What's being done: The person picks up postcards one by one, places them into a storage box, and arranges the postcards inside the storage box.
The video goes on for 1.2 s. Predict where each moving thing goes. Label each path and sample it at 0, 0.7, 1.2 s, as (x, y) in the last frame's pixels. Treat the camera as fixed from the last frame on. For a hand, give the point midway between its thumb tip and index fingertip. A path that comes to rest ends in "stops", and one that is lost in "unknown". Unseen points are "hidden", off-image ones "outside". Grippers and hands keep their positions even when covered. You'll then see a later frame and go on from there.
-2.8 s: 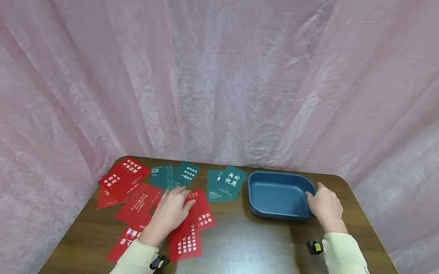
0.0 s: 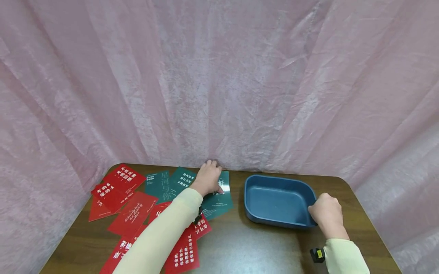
green postcard reading 美好祝愿: (219, 188) (217, 183) (227, 163)
left hand: (221, 182) (214, 168) (215, 157)

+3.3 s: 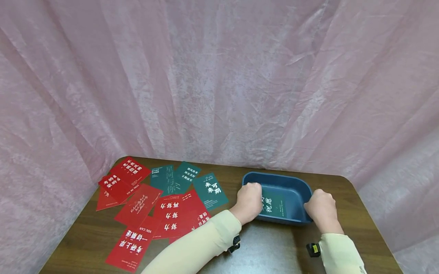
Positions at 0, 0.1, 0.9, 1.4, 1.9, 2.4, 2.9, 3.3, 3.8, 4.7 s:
green postcard reading 未来可期: (210, 191) (210, 191) (210, 191) (210, 191) (210, 191) (209, 192) (212, 194) (213, 194) (217, 188) (211, 179)
left hand: (256, 198) (257, 200) (258, 205) (258, 198) (225, 167) (215, 178) (212, 183) (216, 182) (217, 173) (208, 163)

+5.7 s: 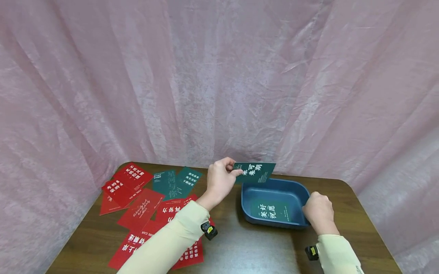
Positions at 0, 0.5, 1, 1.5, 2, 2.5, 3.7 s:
green postcard reading 未来可期: (254, 173) (266, 187) (275, 199) (272, 203) (271, 206) (271, 208) (268, 208)
left hand: (238, 168) (253, 180) (260, 192) (258, 199) (256, 200) (256, 202) (244, 183)

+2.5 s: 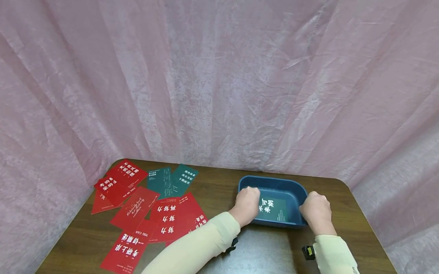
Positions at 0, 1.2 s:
left hand: (253, 201) (241, 183)

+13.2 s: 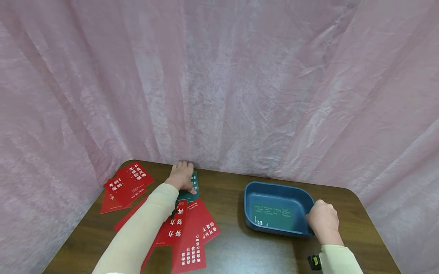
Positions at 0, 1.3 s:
left hand: (192, 180) (185, 168)

